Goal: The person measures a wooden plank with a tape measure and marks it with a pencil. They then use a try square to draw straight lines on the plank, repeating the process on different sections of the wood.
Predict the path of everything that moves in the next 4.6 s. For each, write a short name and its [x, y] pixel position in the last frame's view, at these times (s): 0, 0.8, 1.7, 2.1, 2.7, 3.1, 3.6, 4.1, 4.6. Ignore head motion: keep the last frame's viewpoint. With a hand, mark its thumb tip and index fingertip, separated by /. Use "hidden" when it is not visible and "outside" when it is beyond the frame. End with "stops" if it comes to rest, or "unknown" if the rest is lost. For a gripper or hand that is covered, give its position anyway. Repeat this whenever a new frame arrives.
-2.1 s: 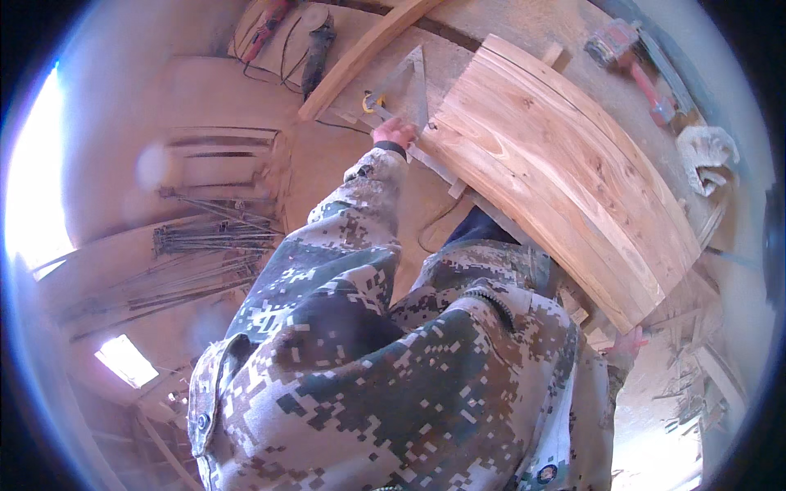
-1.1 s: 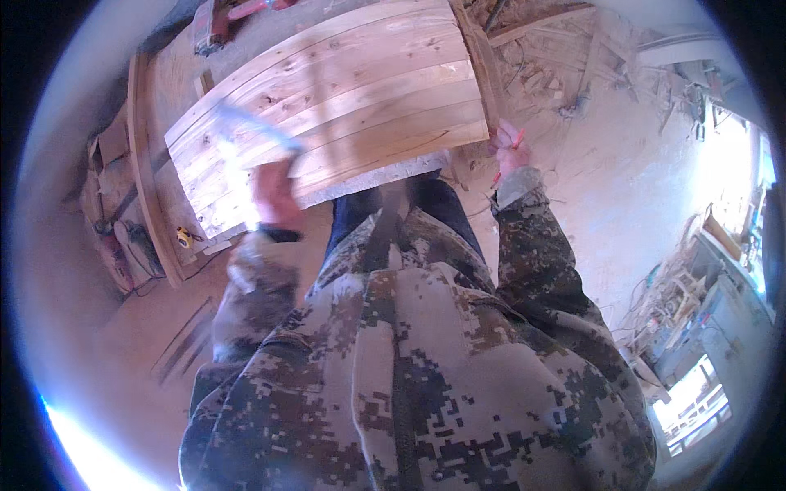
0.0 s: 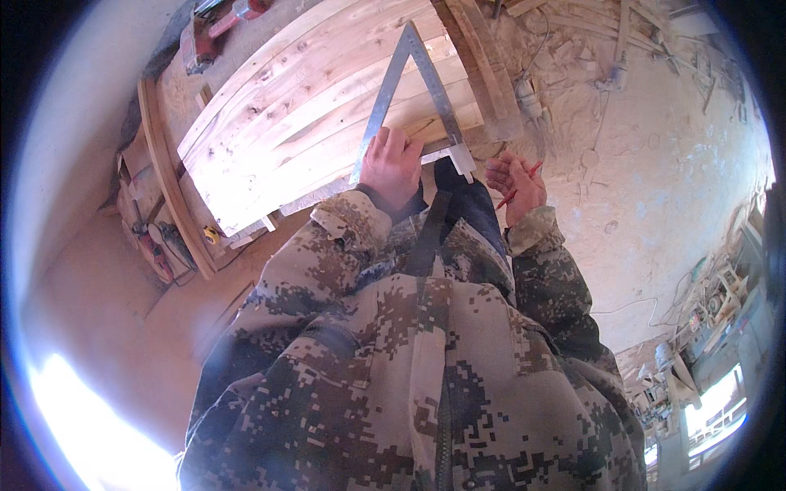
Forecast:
metal triangular try square: [411, 108] [412, 110] [416, 104] [418, 101] [416, 99] [413, 97] [361, 122] [361, 119] [355, 119]
red pencil: [519, 184] [508, 183] [484, 126] [472, 110] [473, 106] [491, 166] hidden hidden hidden
left hand: [417, 159]/[420, 145] [417, 156]/[421, 144] [423, 156]/[421, 146] [425, 154]/[422, 145] [425, 152]/[421, 144] [420, 149]/[423, 138] [370, 169]/[375, 155] [368, 163]/[374, 149] [362, 170]/[365, 152]
right hand: [516, 161]/[503, 156] [520, 167]/[496, 174] [479, 127]/[477, 108] [467, 116]/[463, 93] [465, 106]/[460, 90] [481, 158]/[486, 163] [495, 112]/[495, 78] [490, 112]/[494, 76] [485, 105]/[491, 74]

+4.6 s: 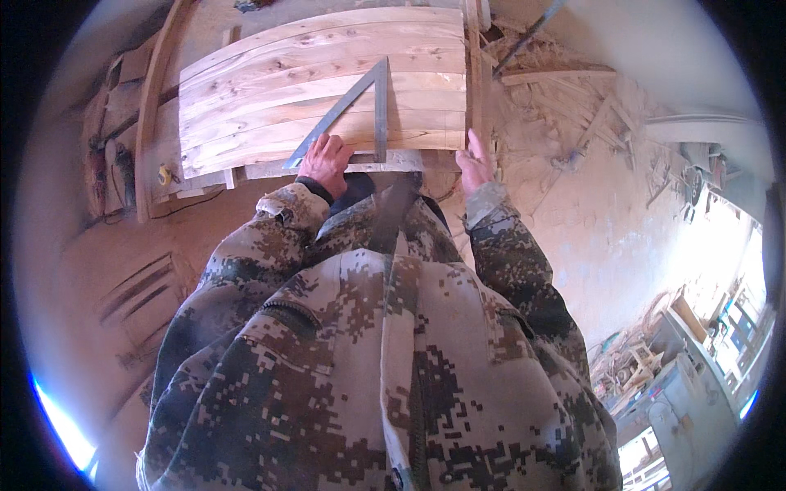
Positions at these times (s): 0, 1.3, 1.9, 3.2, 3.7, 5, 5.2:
metal triangular try square: [354, 123] [158, 181] [165, 168] stops
wooden plank with dark streak: [313, 146] [323, 139] [344, 152] [325, 23] [335, 23] [343, 29] [336, 30]
row of wooden planks: [322, 79] [322, 79] [322, 79] [322, 79] [348, 97] [361, 110] [352, 109]
left hand: [340, 167]/[349, 154] [204, 165]/[201, 167] [197, 195]/[204, 199] [195, 88]/[195, 92] [189, 93]/[193, 97] [194, 111]/[175, 113] [193, 113]/[178, 114]
right hand: [457, 150]/[470, 129] [516, 123]/[513, 120] [531, 131]/[528, 122] [515, 18]/[518, 19] [517, 21]/[513, 21] [528, 47]/[528, 29] [529, 51]/[528, 31]

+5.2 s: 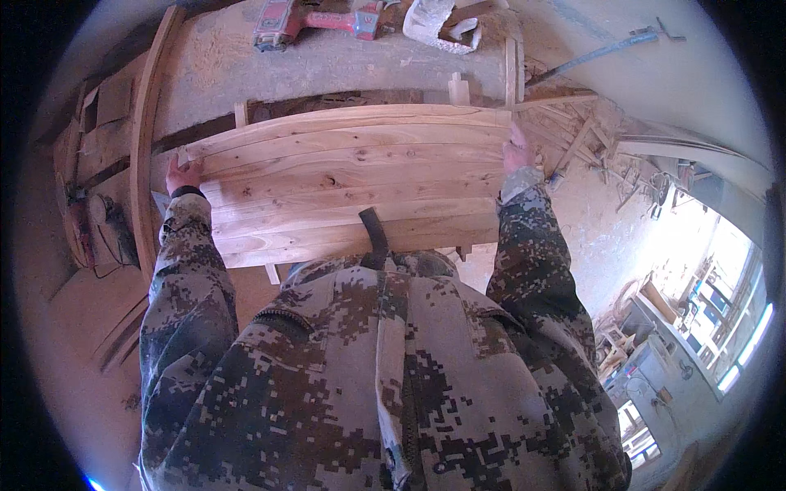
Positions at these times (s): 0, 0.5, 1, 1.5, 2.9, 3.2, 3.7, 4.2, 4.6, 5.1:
metal triangular try square: [185, 227] [185, 227] [185, 227] [185, 227] [185, 227] [185, 227] [185, 227] [185, 227] [199, 205] [220, 220]
wooden plank with dark streak: [344, 117] [357, 114] [369, 117] [351, 98] stops
left hand: [196, 157]/[178, 153] [333, 142]/[326, 103] [324, 142]/[320, 105] [292, 160]/[282, 129] [245, 246]/[226, 230] [246, 244]/[223, 229] [244, 243]/[222, 228] [239, 240]/[223, 225] [229, 223]/[224, 209] [230, 241]/[223, 222]
right hand: [502, 145]/[507, 122] [507, 152]/[513, 127] [489, 229]/[496, 203] [482, 229]/[495, 205] [523, 215]/[534, 203] [526, 215]/[538, 206] [528, 214]/[541, 205] [532, 210]/[541, 202] [527, 220]/[532, 212] [489, 261]/[491, 252]

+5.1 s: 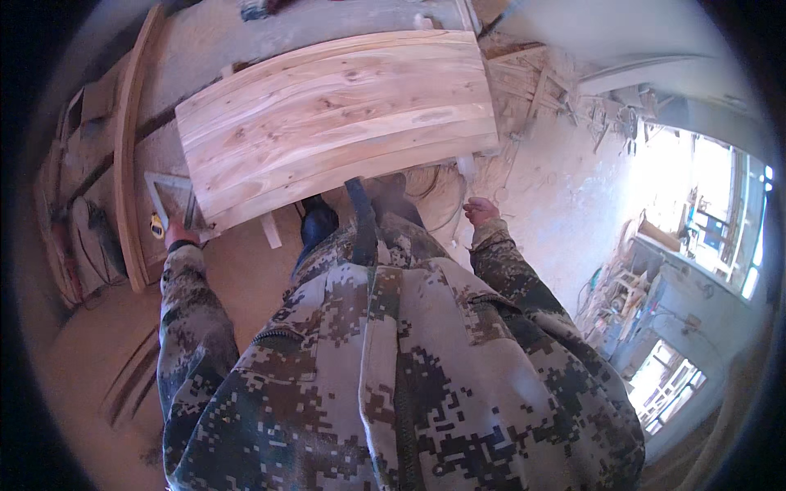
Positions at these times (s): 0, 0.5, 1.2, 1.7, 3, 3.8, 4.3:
metal triangular try square: [173, 205] [330, 130] [472, 124] stops
red pencil: hidden [473, 226] [493, 228] [505, 211] [509, 166] [500, 135] [505, 183]
left hand: [186, 231]/[179, 213] [304, 185]/[304, 172] [435, 171]/[442, 159] [440, 170]/[446, 161] [444, 166]/[446, 159] stops
right hand: [468, 207]/[468, 198] [472, 198]/[467, 192] [504, 203]/[495, 199] [523, 189]/[506, 187] [506, 164]/[504, 159] [497, 132]/[495, 128] [501, 177]/[499, 179]

